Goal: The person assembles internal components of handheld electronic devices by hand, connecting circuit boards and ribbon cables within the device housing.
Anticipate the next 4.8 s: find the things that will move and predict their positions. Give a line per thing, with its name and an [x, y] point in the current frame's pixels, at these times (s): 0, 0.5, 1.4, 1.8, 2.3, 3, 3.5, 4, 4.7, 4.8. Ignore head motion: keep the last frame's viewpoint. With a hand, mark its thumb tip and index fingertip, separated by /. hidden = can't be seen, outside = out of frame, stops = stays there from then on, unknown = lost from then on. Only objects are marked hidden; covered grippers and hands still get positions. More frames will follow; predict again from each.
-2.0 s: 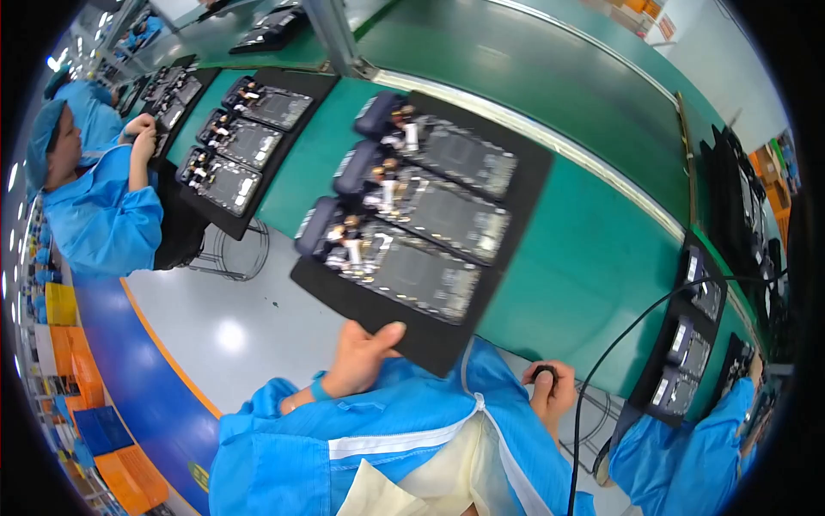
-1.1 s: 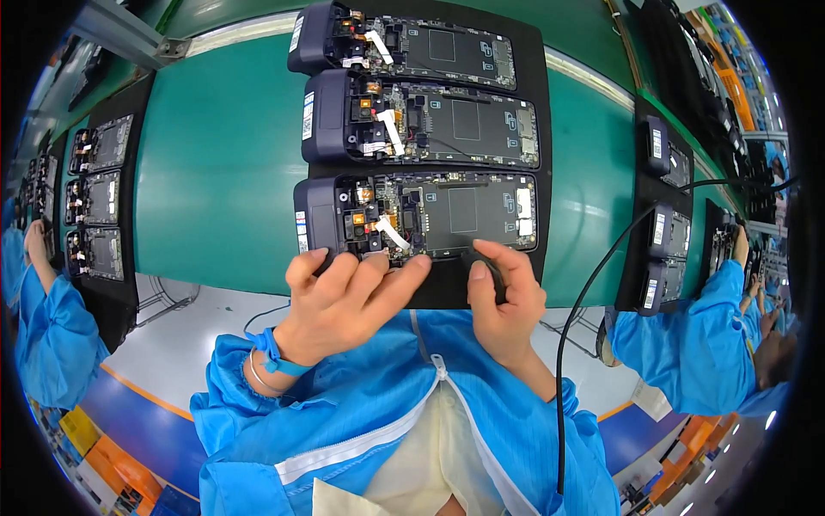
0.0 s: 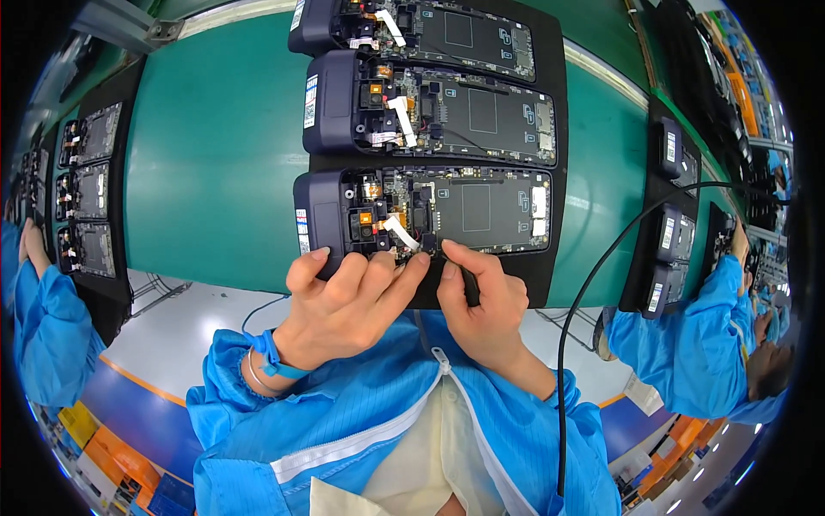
open navy handheld device: [423, 213] [423, 213] [423, 213] [423, 213] [423, 213] [430, 220] [447, 261] [430, 259] stops
small black pry tool: [468, 281] [468, 283] [444, 283] [437, 282] [431, 283] [481, 267] [574, 235] [505, 169] [488, 173] [489, 172]
left hand: [388, 284]/[413, 258] [389, 285]/[412, 261] [382, 271]/[373, 261] [379, 268]/[375, 260] [378, 269]/[380, 259] [366, 262]/[317, 189] [385, 164]/[376, 139] [391, 166]/[431, 143] [396, 178]/[429, 157] [395, 175]/[428, 157]
right hand: [445, 266]/[449, 244] [445, 264]/[448, 245] [423, 276]/[427, 247] [414, 271]/[418, 245] [414, 267]/[416, 244] [480, 263]/[483, 240] [574, 237]/[585, 208] [495, 168]/[499, 143] [475, 166]/[478, 148] [475, 167]/[478, 148]

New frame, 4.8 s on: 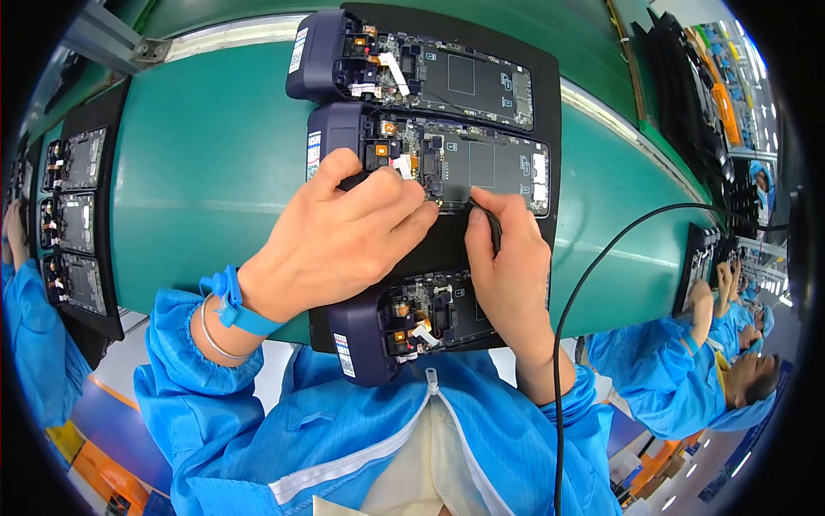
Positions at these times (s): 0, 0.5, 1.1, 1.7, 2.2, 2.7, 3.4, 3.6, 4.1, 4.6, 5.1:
open navy handheld device: [429, 160] [429, 160] [429, 160] [429, 160] [429, 160] [429, 160] [429, 160] [429, 160] [438, 161] [439, 234] [441, 242]
open navy handheld device: [411, 72] [411, 72] [411, 72] [411, 72] [411, 72] [411, 72] [411, 72] [411, 72] [411, 72] [421, 72] [419, 94]
small black pry tool: [487, 222] [471, 225] [474, 224] [471, 224] [466, 225] [450, 227] [441, 221] [440, 221] [558, 188] [560, 184] [492, 137]
left hand: [396, 226]/[429, 209] [393, 231]/[428, 208] [391, 235]/[429, 209] [397, 237]/[415, 210] [393, 235]/[428, 212] [382, 216]/[379, 203] [385, 211]/[385, 198] [385, 213]/[386, 200] [370, 183]/[336, 105] [372, 102]/[363, 74] [382, 143]/[423, 124]
right hand: [473, 216]/[477, 198] [457, 219]/[456, 197] [457, 216]/[459, 197] [456, 214]/[456, 196] [453, 216]/[452, 197] [436, 235]/[443, 202] [425, 227]/[430, 200] [424, 227]/[430, 200] [561, 185]/[558, 161] [558, 186]/[559, 155] [483, 135]/[485, 113]

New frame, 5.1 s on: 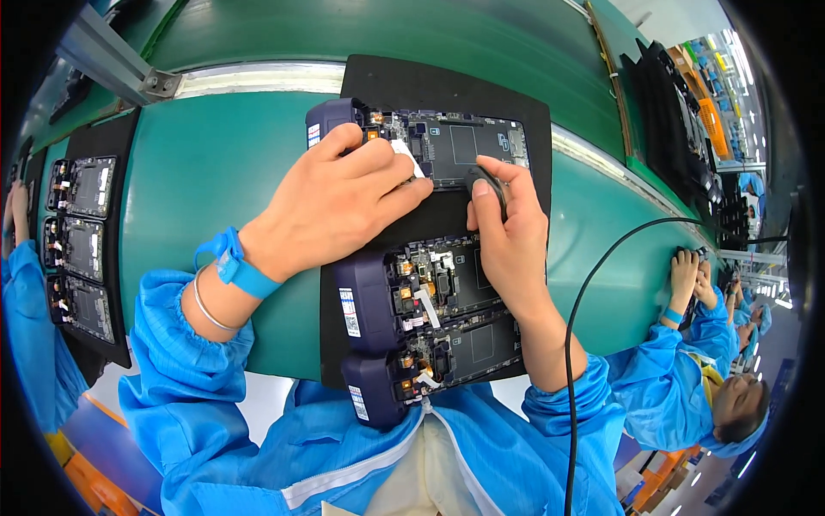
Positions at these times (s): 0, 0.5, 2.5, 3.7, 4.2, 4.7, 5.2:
black foam tray: [441, 217] [441, 217] [441, 217] [446, 235] [590, 279] [635, 278] [635, 278]
open navy handheld device: [441, 361] [441, 361] [441, 361] [448, 349] [575, 365] [637, 341] [637, 341]
open navy handheld device: [441, 288] [441, 288] [441, 288] [448, 271] [593, 312] [648, 296] [648, 296]
open navy handheld device: [419, 146] [417, 147] [417, 147] [436, 180] [605, 247] [650, 240] [650, 240]
open navy handheld device: hidden hidden hidden hidden [61, 288] [61, 288] [72, 266]
open navy handheld device: hidden hidden hidden hidden [53, 227] [53, 227] [65, 209]
open navy handheld device: hidden hidden hidden hidden [57, 168] [57, 168] [70, 151]
small black pry tool: [486, 187] [477, 194] [431, 193] [545, 329] [527, 345] [511, 357] [498, 368]
left hand: [385, 196]/[423, 179] [388, 199]/[421, 184] [378, 187]/[373, 181] [353, 254]/[304, 165] [559, 323]/[528, 254] [453, 374]/[429, 283] [86, 308]/[87, 302]
right hand: [478, 187]/[480, 164] [467, 190]/[472, 170] [418, 196]/[422, 179] [554, 324]/[557, 293] [621, 348]/[616, 340] [635, 356]/[631, 348] [497, 368]/[492, 363]

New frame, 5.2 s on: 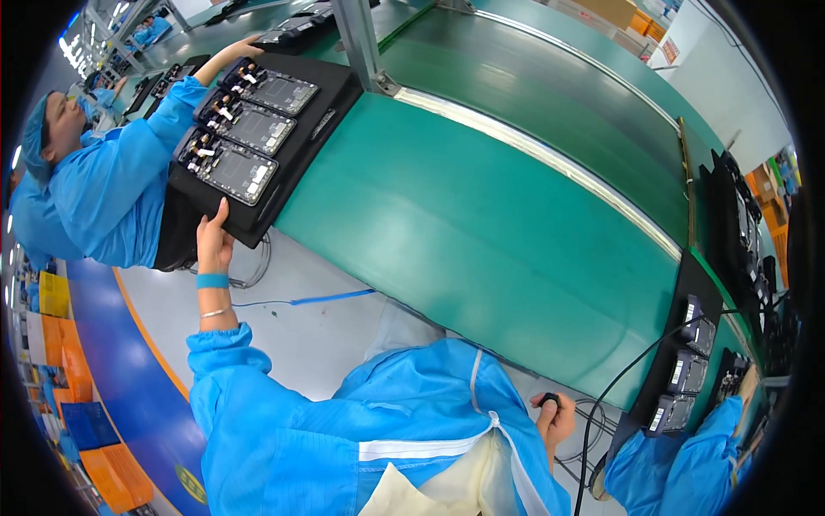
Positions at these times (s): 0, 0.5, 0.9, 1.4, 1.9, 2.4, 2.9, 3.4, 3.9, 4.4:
black foam tray: [255, 139] [296, 164] [297, 157] [511, 266] [526, 274] stops
open navy handheld device: [228, 165] [266, 188] [270, 183] [505, 306] [532, 309] [525, 311] [525, 311] [525, 311] [531, 307] [522, 327]
open navy handheld device: [247, 124] [296, 135] [298, 132] [522, 238] [535, 244] stops
open navy handheld device: [272, 88] [326, 93] [322, 93] [530, 180] [537, 183] stops
small black pry tool: [549, 402] [531, 381] [529, 388] [589, 376] [562, 355] [550, 365] [547, 368] [537, 362] [544, 359] [522, 360]
left hand: [222, 200]/[219, 200] [253, 234]/[240, 224] [248, 222]/[249, 221] [497, 368]/[500, 369] [495, 347]/[520, 333] [497, 344]/[521, 339] [492, 345]/[518, 336] [492, 353]/[514, 334] [487, 347]/[506, 333] [483, 339]/[492, 333]
right hand: [550, 400]/[545, 399] [528, 379]/[526, 378] [525, 384]/[523, 381] [586, 376]/[589, 364] [556, 353]/[566, 334] [541, 357]/[550, 340] [536, 355]/[546, 338] [527, 351]/[535, 334] [532, 350]/[540, 334] [511, 352]/[522, 332]

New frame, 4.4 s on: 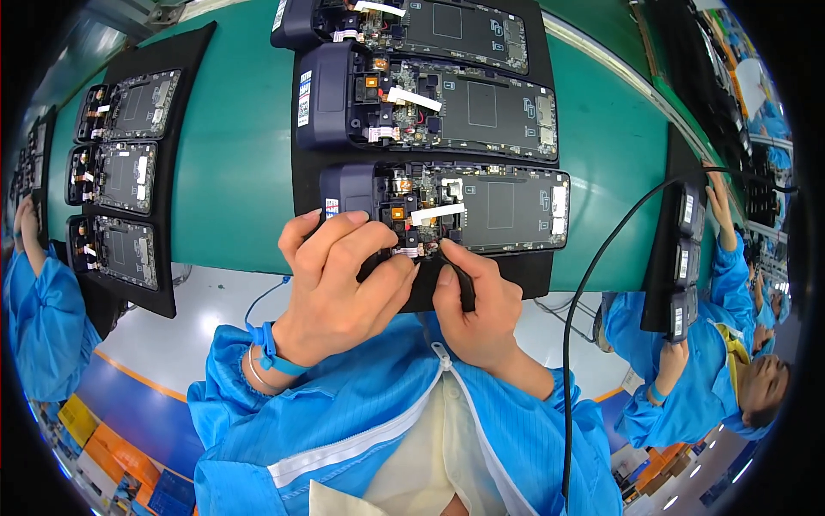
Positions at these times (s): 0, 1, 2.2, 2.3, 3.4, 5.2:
small black pry tool: [460, 281] [453, 277] [521, 168] [509, 160] [498, 169] [473, 175]
left hand: [394, 271]/[400, 265] [401, 270]/[402, 267] [393, 158]/[413, 142] [395, 165]/[431, 145] [395, 164]/[428, 149] [399, 170]/[426, 152]
right hand: [442, 272]/[446, 243] [428, 269]/[436, 243] [508, 166]/[512, 136] [498, 152]/[499, 133] [483, 157]/[485, 139] [451, 162]/[451, 137]

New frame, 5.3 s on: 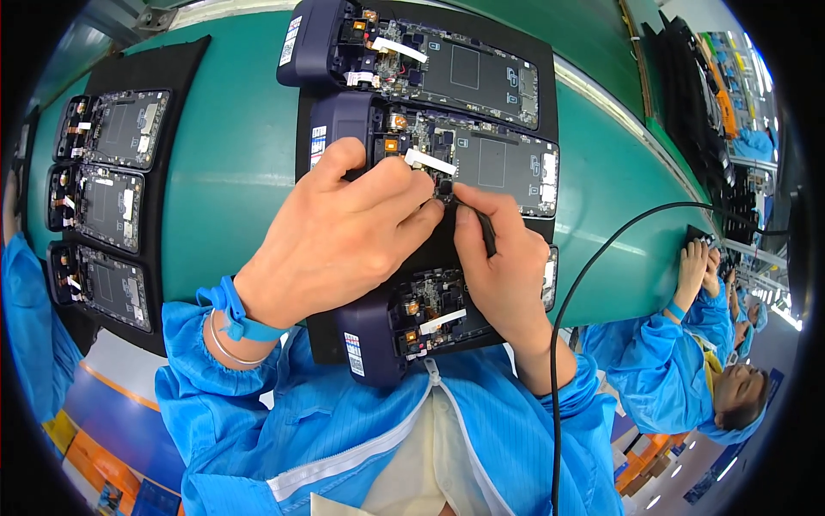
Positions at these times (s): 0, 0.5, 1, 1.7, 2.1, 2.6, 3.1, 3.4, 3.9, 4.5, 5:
open navy handheld device: [436, 156] [436, 156] [436, 156] [436, 156] [436, 156] [444, 168] [433, 233] stops
open navy handheld device: [411, 61] [411, 61] [411, 61] [411, 61] [411, 61] [411, 61] [417, 56] [409, 70] [406, 77] stops
small black pry tool: [482, 228] [475, 226] [473, 225] [443, 220] [441, 217] [555, 188] [517, 132] [494, 129] [476, 134] [456, 134] [449, 133]
left hand: [402, 222]/[432, 206] [392, 224]/[431, 206] [386, 219]/[390, 203] [383, 211]/[386, 204] [389, 212]/[385, 204] [372, 196]/[355, 108] [389, 95]/[394, 74] [402, 123]/[428, 105] [384, 132]/[412, 118] [376, 132]/[401, 117] [374, 134]/[395, 126]
right hand: [456, 213]/[460, 191] [456, 211]/[457, 189] [457, 224]/[460, 193] [426, 224]/[432, 195] [421, 222]/[428, 196] [560, 188]/[561, 161] [511, 125]/[509, 102] [480, 121]/[476, 102] [463, 128]/[466, 107] [441, 124]/[439, 104] [428, 123]/[427, 105]

